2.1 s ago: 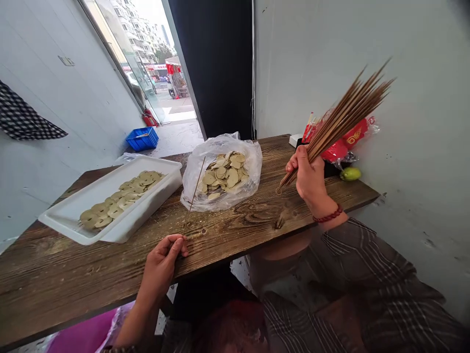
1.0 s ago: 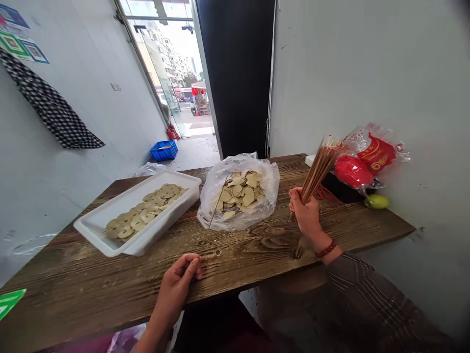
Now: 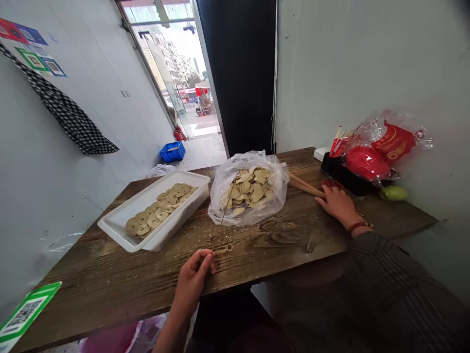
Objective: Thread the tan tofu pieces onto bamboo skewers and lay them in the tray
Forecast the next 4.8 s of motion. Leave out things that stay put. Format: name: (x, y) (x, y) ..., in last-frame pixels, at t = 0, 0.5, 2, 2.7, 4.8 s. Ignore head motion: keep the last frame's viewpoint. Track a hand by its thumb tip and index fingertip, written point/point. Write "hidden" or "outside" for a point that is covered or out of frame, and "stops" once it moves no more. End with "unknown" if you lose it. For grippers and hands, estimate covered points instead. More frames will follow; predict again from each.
bundle of bamboo skewers: (307, 187) (311, 187) (325, 191) (317, 185) (334, 193)
single bamboo skewer: (227, 202) (227, 202) (227, 202) (227, 202) (284, 204)
right hand: (318, 194)/(323, 186) (325, 195)/(324, 191) (315, 211)/(315, 215) (328, 199)/(332, 190) (270, 181)/(265, 182)

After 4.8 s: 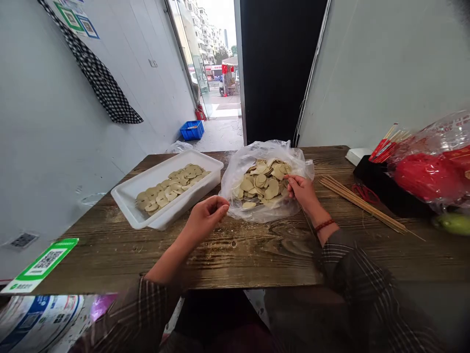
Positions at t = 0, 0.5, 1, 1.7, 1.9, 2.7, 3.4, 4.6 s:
single bamboo skewer: (300, 205) (306, 192) (302, 193) hidden hidden hidden (300, 194) hidden
left hand: (231, 206)/(230, 208) (273, 170)/(270, 166) (265, 174)/(261, 165) (254, 163)/(255, 159) (256, 164)/(258, 162) (251, 180)/(256, 169) (269, 188)/(272, 177) (256, 194)/(253, 190)
right hand: (289, 177)/(282, 177) (297, 174)/(293, 166) stops

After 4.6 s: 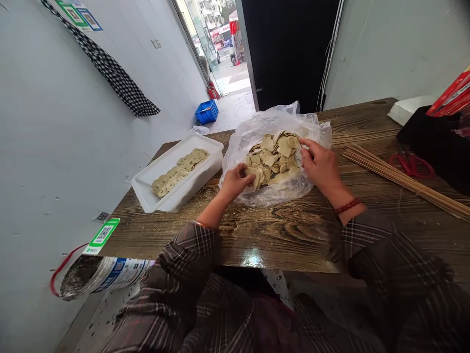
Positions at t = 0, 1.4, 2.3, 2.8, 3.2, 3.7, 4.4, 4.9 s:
single bamboo skewer: hidden hidden (298, 202) (297, 203) (292, 203) (292, 208) stops
round tan tofu slice: hidden hidden (266, 178) (261, 175) (257, 173) (248, 168) (249, 173) (253, 178)
left hand: (257, 176)/(254, 172) (242, 167)/(244, 163) (260, 182)/(260, 181) (254, 179)/(256, 175) (251, 174)/(253, 175) (249, 179)/(248, 180) (245, 183)/(246, 181) (248, 178)/(243, 180)
right hand: (302, 150)/(297, 142) (294, 155)/(290, 147) (271, 171)/(269, 171) (272, 173)/(270, 173) (268, 176)/(266, 177) (266, 181)/(265, 181) (264, 183)/(263, 184) (265, 185)/(263, 184)

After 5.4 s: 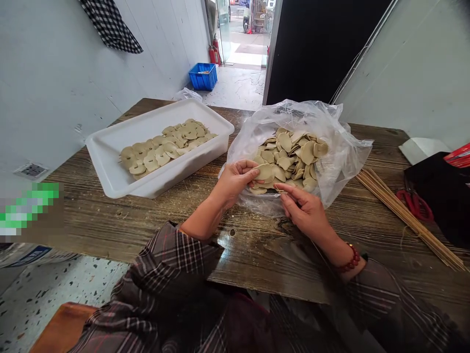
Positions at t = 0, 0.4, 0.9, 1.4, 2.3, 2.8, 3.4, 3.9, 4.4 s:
round tan tofu slice: (267, 174) (267, 171) (266, 169) (267, 173) (269, 178) (268, 177) (273, 178) (272, 175) (277, 177)
left hand: (265, 171)/(261, 170) (268, 172)/(263, 169) (268, 172)/(263, 169) (269, 175)/(266, 173) (271, 175)/(266, 174) (269, 174)/(262, 174) (273, 176)/(266, 177) (273, 178)/(266, 177) (280, 179)/(274, 183)
right hand: (281, 197)/(272, 187) (281, 197)/(271, 188) (281, 198)/(271, 187) (280, 196)/(272, 188) (281, 196)/(273, 194) (280, 197)/(273, 195) (280, 197)/(274, 195) (280, 194)/(275, 194) (279, 192)/(276, 199)

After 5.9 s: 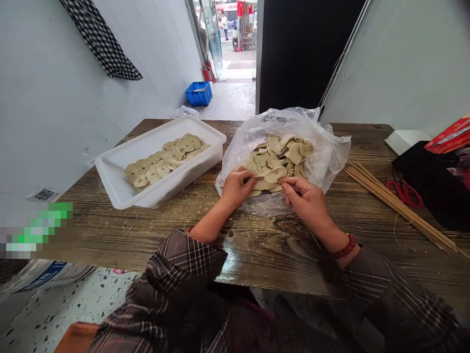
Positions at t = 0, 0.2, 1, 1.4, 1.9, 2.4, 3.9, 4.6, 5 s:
single bamboo skewer: (304, 218) (302, 220) (296, 224) stops
round tan tofu slice: hidden (251, 171) (248, 166) (251, 166) (248, 172) (246, 173) (254, 174) (261, 179) (258, 178)
left hand: (256, 179)/(258, 181) (250, 170)/(249, 173) (246, 167)/(247, 168) (251, 171)/(252, 170) (251, 170)/(250, 172) (249, 168)/(245, 174) (251, 172)/(253, 178) (263, 176)/(263, 177) (259, 171)/(260, 171)
right hand: (282, 185)/(277, 185) (279, 188)/(275, 189) (273, 197)/(269, 197) stops

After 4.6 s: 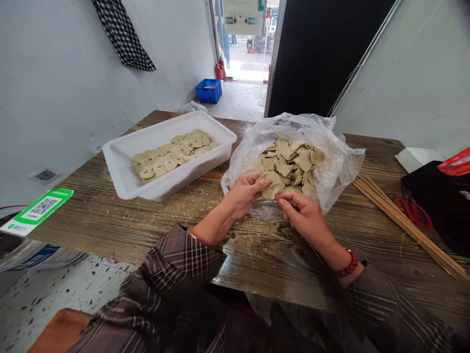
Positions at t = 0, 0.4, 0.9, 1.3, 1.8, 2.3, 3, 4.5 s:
single bamboo skewer: (302, 232) (300, 233) (302, 231) (304, 226) (318, 217) (314, 221) (314, 224) (303, 234)
round tan tofu slice: hidden hidden hidden hidden hidden hidden (259, 174) (249, 161)
left hand: (273, 180)/(273, 180) (269, 173)/(270, 174) (278, 179)/(277, 181) (282, 179)/(279, 183) (262, 179)/(263, 175) (269, 193)/(271, 190) (259, 170)/(257, 172) (246, 162)/(246, 161)
right hand: (279, 200)/(275, 202) (278, 200)/(273, 201) (277, 196)/(281, 201) (279, 196)/(284, 197) (300, 181)/(301, 186) (294, 184)/(294, 189) (293, 187)/(293, 191) (279, 202)/(280, 207)

